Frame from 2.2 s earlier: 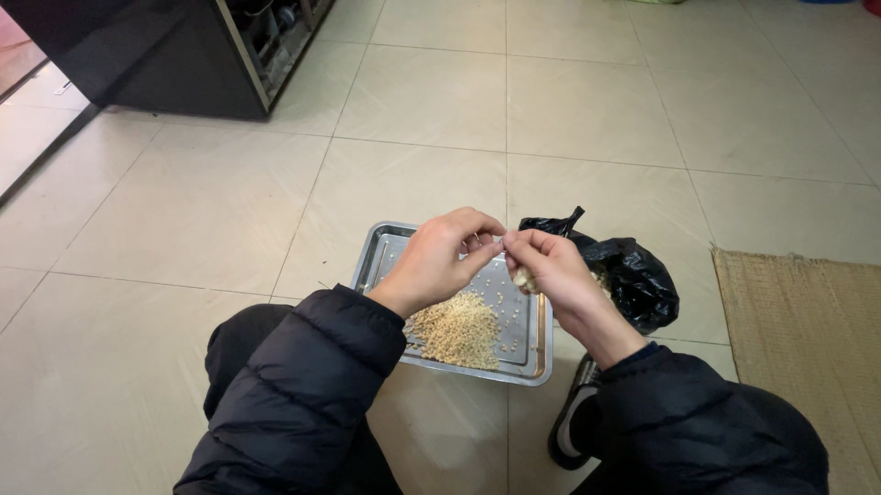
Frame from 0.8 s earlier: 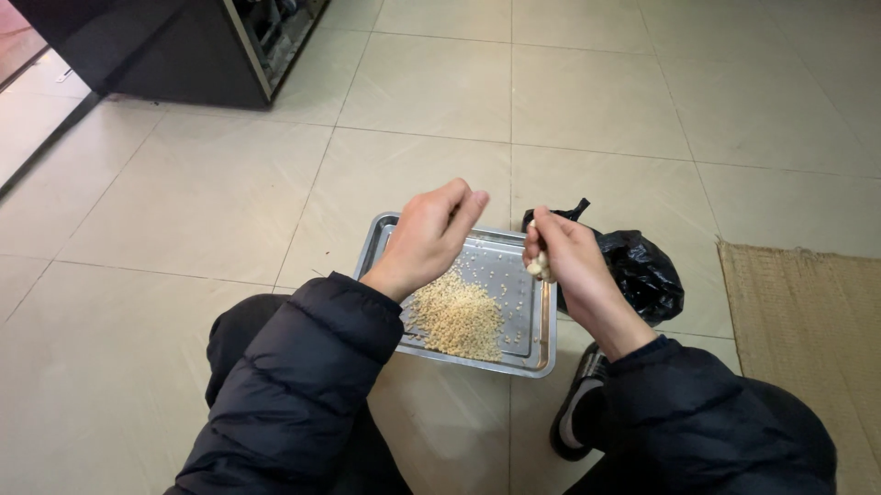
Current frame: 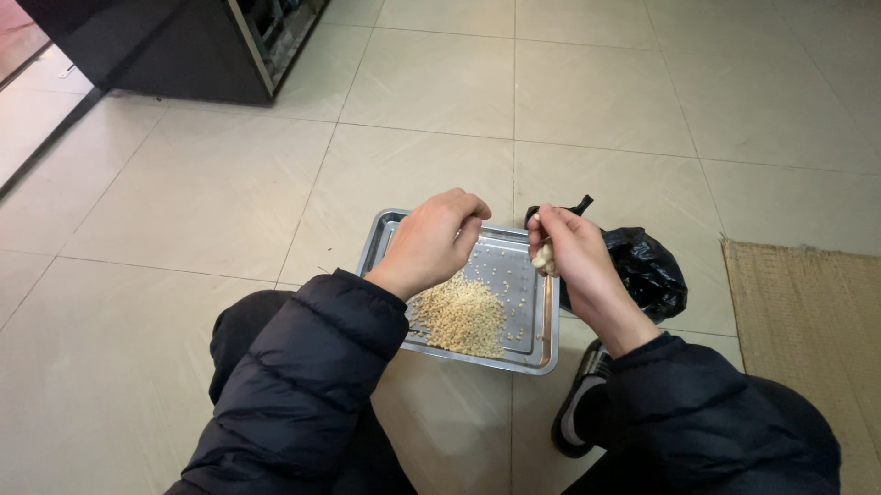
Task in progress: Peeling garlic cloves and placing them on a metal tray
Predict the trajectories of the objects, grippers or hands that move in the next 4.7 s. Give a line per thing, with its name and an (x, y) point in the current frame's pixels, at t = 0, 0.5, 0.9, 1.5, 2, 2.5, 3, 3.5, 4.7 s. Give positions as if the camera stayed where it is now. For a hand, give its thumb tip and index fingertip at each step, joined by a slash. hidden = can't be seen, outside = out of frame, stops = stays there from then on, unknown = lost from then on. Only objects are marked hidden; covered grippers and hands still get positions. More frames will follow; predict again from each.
cluster of white garlic cloves: (544, 258) (531, 269) (528, 269) (542, 261) (543, 260) (540, 260) (539, 262) (531, 270) (544, 259)
left hand: (476, 220)/(483, 220) (502, 236)/(507, 227) (499, 236)/(501, 232) (494, 212)/(481, 227) (498, 226)/(481, 243) (481, 227)/(491, 225) (478, 231)/(494, 217) (503, 234)/(509, 223) (486, 210)/(485, 214)
right hand: (544, 204)/(528, 225) (508, 220)/(505, 243) (505, 226)/(502, 247) (537, 209)/(533, 233) (537, 211)/(528, 218) (529, 218)/(523, 226) (532, 215)/(523, 230) (511, 225)/(506, 236) (545, 205)/(541, 224)

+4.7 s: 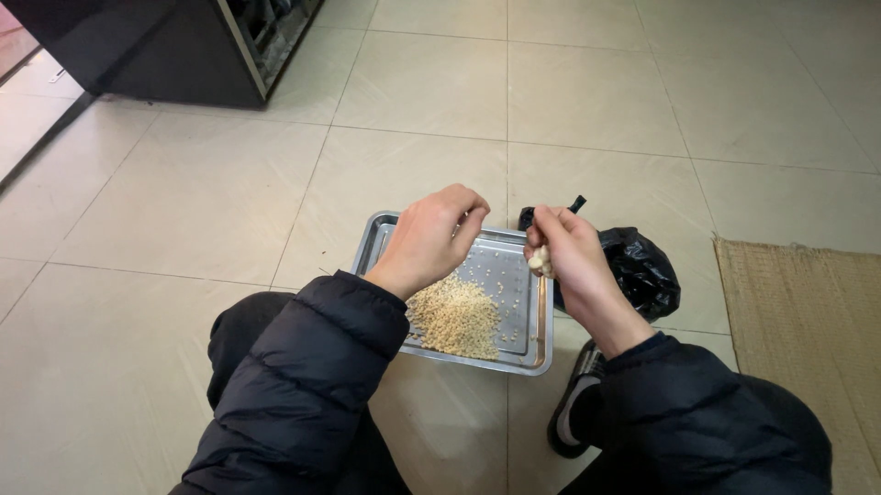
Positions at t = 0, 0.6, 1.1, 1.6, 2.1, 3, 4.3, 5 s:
cluster of white garlic cloves: (540, 260) (539, 259) (529, 268) (525, 271) (534, 267) (533, 265) (524, 269) (535, 264)
left hand: (481, 212)/(480, 216) (484, 216)/(470, 230) (500, 239)/(505, 220) (496, 238)/(498, 235) (490, 212)/(477, 228) (474, 213)/(481, 210) (498, 234)/(497, 232) (488, 225)/(489, 220)
right hand: (540, 206)/(536, 226) (537, 205)/(526, 228) (509, 227)/(506, 237) (506, 229)/(503, 243) (526, 209)/(525, 239) (518, 220)/(517, 231) (507, 232)/(503, 245) (517, 220)/(520, 232)

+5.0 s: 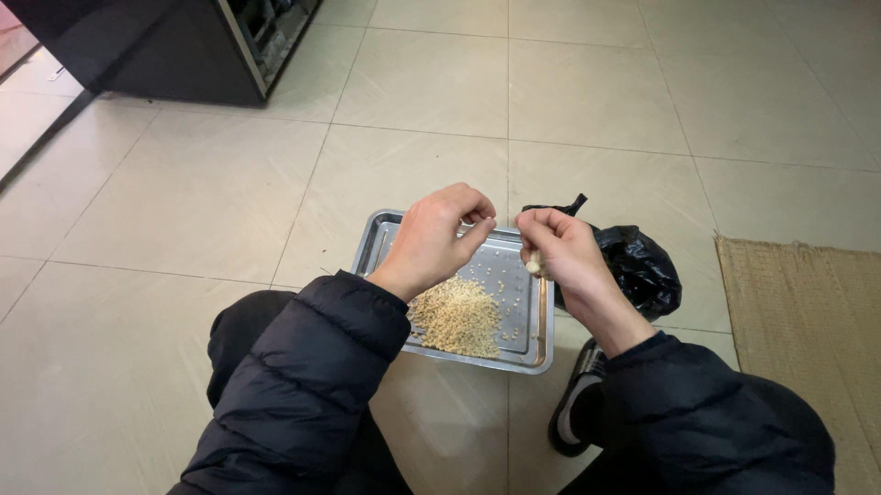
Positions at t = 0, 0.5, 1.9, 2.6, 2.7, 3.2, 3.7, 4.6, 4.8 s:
cluster of white garlic cloves: (535, 263) (537, 268) (529, 275) (525, 265) (530, 256) (529, 239) (526, 244) stops
left hand: (489, 223)/(489, 218) (490, 221)/(489, 223) (499, 235)/(506, 219) (494, 218)/(493, 223) (492, 213)/(480, 229) (491, 223)/(475, 237) (494, 235)/(497, 229) (505, 253)/(506, 248) (497, 232)/(497, 228)
right hand: (517, 218)/(520, 230) (523, 210)/(522, 241) (511, 234)/(505, 240) (511, 229)/(497, 233) (512, 230)/(504, 219) (533, 221)/(518, 216) (529, 217)/(514, 218) (522, 217)/(498, 221) (524, 218)/(508, 227)

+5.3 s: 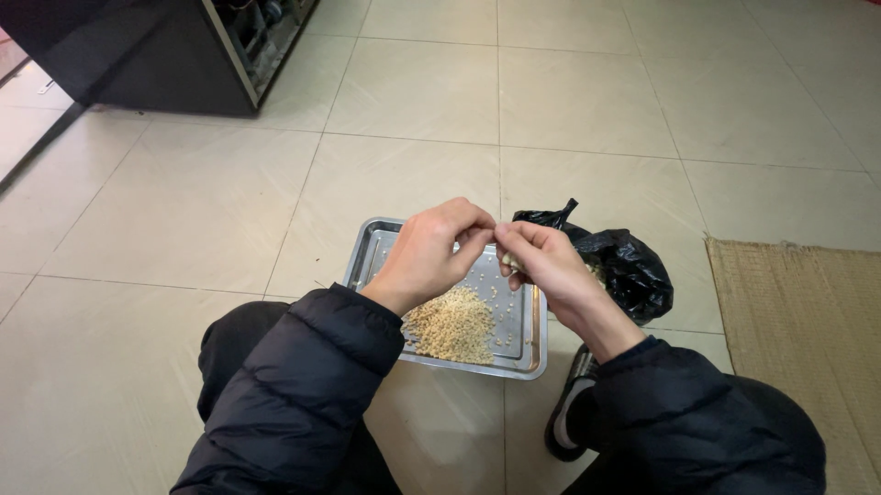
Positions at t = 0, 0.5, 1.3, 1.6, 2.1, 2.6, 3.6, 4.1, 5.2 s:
cluster of white garlic cloves: (509, 260) (512, 262) (521, 254) (521, 251) (526, 250) (525, 252) (515, 263) (514, 263) (523, 255)
left hand: (484, 236)/(491, 230) (484, 238)/(490, 234) (484, 230)/(474, 240) (482, 230)/(475, 241) (480, 228)/(477, 234) (475, 228)/(472, 232) (489, 239)/(496, 228) (485, 232)/(482, 232) (464, 223)/(472, 213)
right hand: (497, 230)/(486, 240) (496, 234)/(491, 243) (514, 216)/(509, 242) (511, 222)/(506, 233) (521, 216)/(512, 233) (518, 223)/(512, 230) (498, 236)/(494, 241) (506, 239)/(497, 247) (517, 218)/(507, 236)

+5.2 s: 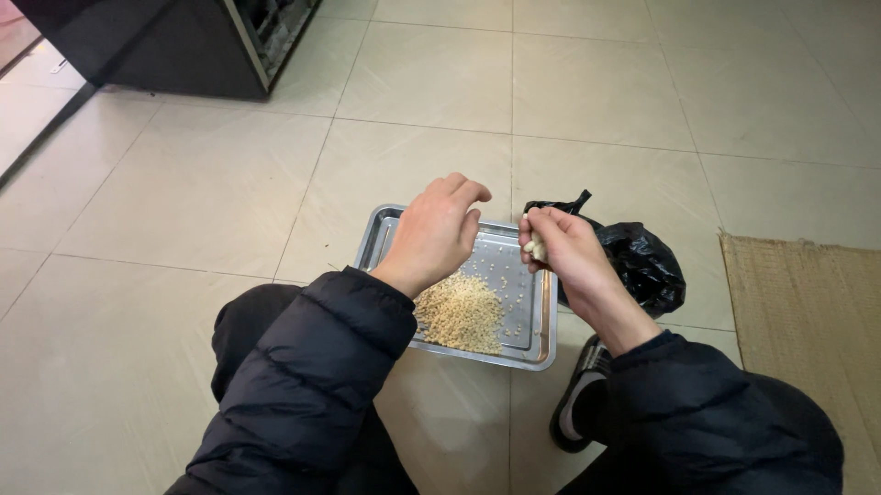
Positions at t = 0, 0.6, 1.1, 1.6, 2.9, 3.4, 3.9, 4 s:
left hand: (474, 214)/(483, 204) (501, 229)/(507, 221) (499, 220)/(490, 224) (492, 216)/(485, 225) (509, 235)/(512, 216) (502, 218)/(496, 227) (499, 218)/(483, 233) (498, 218)/(481, 234)
right hand: (529, 211)/(518, 228) (509, 222)/(507, 234) (516, 226)/(512, 242) (517, 220)/(516, 234) (511, 220)/(507, 238) (524, 213)/(506, 224) (534, 222)/(517, 207) (536, 222)/(517, 207)

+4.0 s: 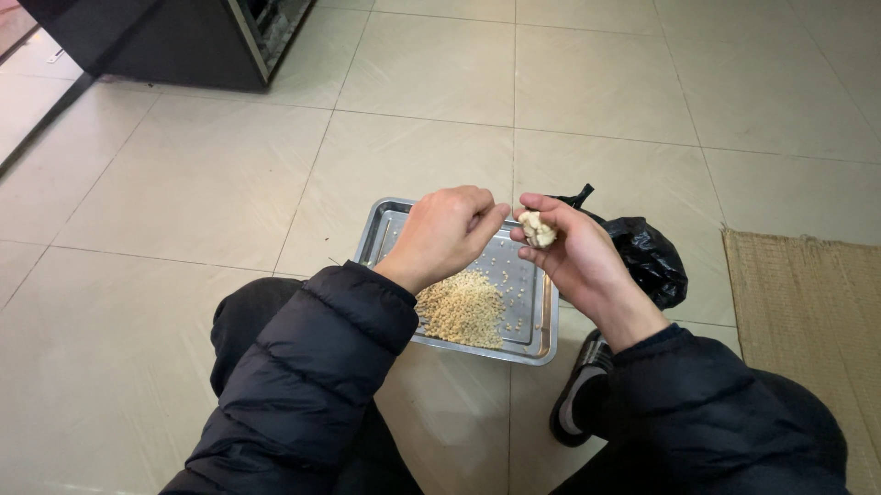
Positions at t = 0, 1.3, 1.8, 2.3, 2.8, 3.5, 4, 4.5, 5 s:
cluster of white garlic cloves: (537, 230) (525, 250) (530, 253) (534, 254) (542, 248) (540, 249) (543, 247) (542, 248) (533, 256)
left hand: (501, 212)/(484, 228) (511, 217)/(515, 212) (507, 218)/(508, 219) (506, 222)/(506, 220) (501, 199)/(488, 215) (506, 207)/(487, 219) (505, 204)/(486, 221) (502, 205)/(484, 222) (505, 221)/(510, 215)
right hand: (540, 216)/(520, 201) (517, 213)/(497, 224) (513, 216)/(503, 225) (515, 218)/(508, 225) (534, 202)/(527, 226) (527, 209)/(524, 215) (542, 197)/(523, 221) (532, 204)/(522, 219) (516, 212)/(510, 227)

